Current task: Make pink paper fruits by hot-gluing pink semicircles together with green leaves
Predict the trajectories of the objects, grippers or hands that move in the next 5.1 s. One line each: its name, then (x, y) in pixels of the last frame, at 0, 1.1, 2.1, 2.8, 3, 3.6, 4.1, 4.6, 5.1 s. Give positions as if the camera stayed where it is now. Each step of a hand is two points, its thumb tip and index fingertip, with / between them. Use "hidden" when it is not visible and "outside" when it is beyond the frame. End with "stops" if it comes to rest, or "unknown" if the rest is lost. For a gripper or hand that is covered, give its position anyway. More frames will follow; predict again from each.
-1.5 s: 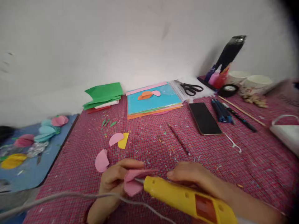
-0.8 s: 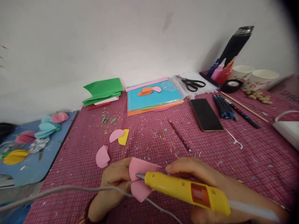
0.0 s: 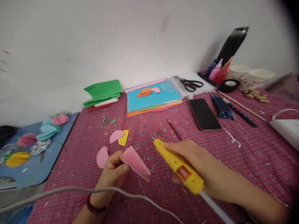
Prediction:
yellow hot glue gun: (180, 167) (162, 155) stops
layered pink paper semicircle: (135, 162) (142, 190) (145, 174) (152, 172) (154, 175) (151, 174) (150, 173) (150, 173) (150, 167)
left hand: (128, 167)/(130, 164) (134, 190)/(141, 186) (140, 178)/(142, 180) (142, 174)/(150, 176) (142, 175)/(152, 176) (141, 173)/(149, 173) (141, 173)/(149, 173) (142, 175)/(150, 175) (145, 173)/(151, 175)
right hand: (176, 176)/(163, 148) (152, 194)/(150, 174) (150, 187)/(143, 162) (160, 177)/(148, 169) (161, 175)/(151, 170) (159, 177)/(164, 177) (157, 177)/(158, 177) (154, 168)/(158, 170) (155, 169)/(150, 162)

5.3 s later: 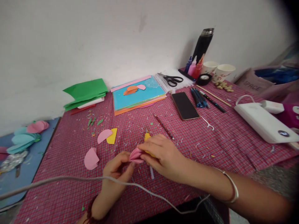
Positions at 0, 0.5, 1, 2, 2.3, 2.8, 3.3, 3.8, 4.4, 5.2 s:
layered pink paper semicircle: (136, 156) (139, 158) (140, 162) (142, 169) (138, 164) (136, 163) (140, 165) (140, 158) (148, 147) (142, 164)
left hand: (135, 162)/(138, 161) (136, 161)/(140, 160) (134, 168)/(130, 157) (135, 183)/(142, 181) (128, 179)/(135, 177) (128, 172)/(135, 173) (132, 173)/(140, 174) (138, 165)/(141, 165) (125, 165)/(123, 169) (140, 158)/(139, 163)
right hand: (141, 156)/(136, 152) (143, 153)/(140, 158) (147, 154)/(147, 161) (148, 155)/(144, 155) (147, 163)/(150, 166) (143, 165)/(145, 165) (143, 160)/(143, 164) (142, 154)/(145, 159) (148, 142)/(152, 143) (143, 160)/(145, 163)

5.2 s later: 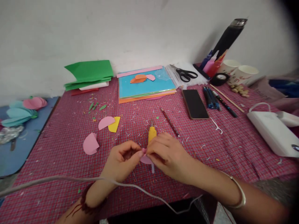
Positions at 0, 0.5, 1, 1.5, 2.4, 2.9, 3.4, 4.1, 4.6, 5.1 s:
layered pink paper semicircle: (146, 157) (167, 207) (148, 156) (149, 156) (146, 154) (146, 157) (140, 145) (141, 151) stops
left hand: (145, 151)/(143, 156) (128, 139)/(128, 144) (138, 150)/(141, 153) (140, 151)/(144, 154) (142, 152)/(145, 155) (140, 152)/(145, 156) (123, 152)/(129, 149) (126, 157)/(132, 155) (127, 159)/(134, 157) (128, 161)/(134, 159)
right hand: (147, 153)/(149, 157) (173, 208)/(182, 208) (147, 149)/(148, 151) (147, 149)/(150, 152) (147, 148)/(151, 152) (145, 152)/(148, 155) (153, 143)/(155, 149) (152, 145)/(159, 147) stops

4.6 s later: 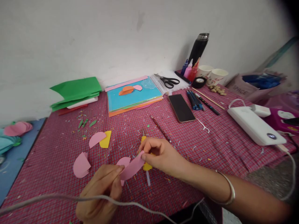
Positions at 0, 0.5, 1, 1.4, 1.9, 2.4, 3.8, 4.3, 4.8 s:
layered pink paper semicircle: (133, 167) (133, 168) (130, 167) (133, 170) (135, 170) (140, 143) (125, 148) stops
left hand: (118, 177)/(124, 174) (120, 179)/(124, 176) (133, 165)/(134, 168) (134, 166)/(135, 173) (137, 164)/(134, 170) (112, 155)/(112, 154) (122, 163)/(121, 155) (128, 168)/(128, 160) (120, 165)/(128, 157)
right hand: (142, 159)/(148, 159) (142, 158)/(148, 160) (141, 157)/(148, 162) (139, 158)/(143, 162) (139, 162)/(141, 165) (144, 145)/(148, 147) (123, 174)/(127, 170) (126, 178)/(131, 171) (127, 172)/(130, 171)

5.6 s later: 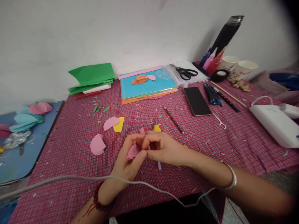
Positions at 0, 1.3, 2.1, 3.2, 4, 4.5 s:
yellow hot glue gun: (157, 129) (157, 129) (157, 129) (157, 129) (165, 138) (173, 113)
layered pink paper semicircle: (143, 132) (143, 132) (143, 132) (143, 132) (143, 132) (144, 124)
pink paper semicircle: (135, 151) (142, 142) (139, 136) stops
pink paper semicircle: hidden (136, 137) (129, 147) (120, 139) (118, 147) (132, 149)
left hand: (146, 149)/(146, 139) (140, 141)/(135, 131) (131, 151)/(133, 142) (118, 137)/(116, 137) (117, 140)/(116, 139) (140, 126)/(134, 125)
right hand: (142, 155)/(146, 154) (146, 145)/(150, 147) (144, 134)/(140, 130) (151, 142)/(152, 147) (176, 144)/(167, 134) (168, 124)/(163, 122)

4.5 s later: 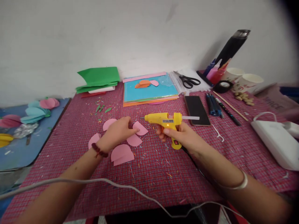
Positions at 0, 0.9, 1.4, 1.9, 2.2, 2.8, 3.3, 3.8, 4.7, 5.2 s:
yellow hot glue gun: (167, 122) (166, 134) (160, 136) (163, 135) (163, 135) (161, 137) (159, 140) (159, 139) (164, 135) (162, 137)
layered pink paper semicircle: (140, 129) (135, 136) (136, 137) (137, 135) (136, 134) (134, 134) (130, 130) (139, 135) stops
left hand: (137, 130)/(132, 128) (135, 131)/(133, 130) (139, 137)/(137, 132) (139, 135)/(140, 134) (137, 135)/(140, 133) (134, 134)/(138, 132) (130, 130)/(132, 127) (138, 137)/(143, 130) stops
right hand: (162, 131)/(158, 129) (161, 142)/(161, 141) (160, 145)/(163, 146) (162, 144)/(164, 144) (162, 145)/(165, 146) (159, 147)/(166, 148) (158, 150)/(164, 152) (158, 148)/(164, 149) (162, 143)/(167, 144) (159, 147)/(165, 146)

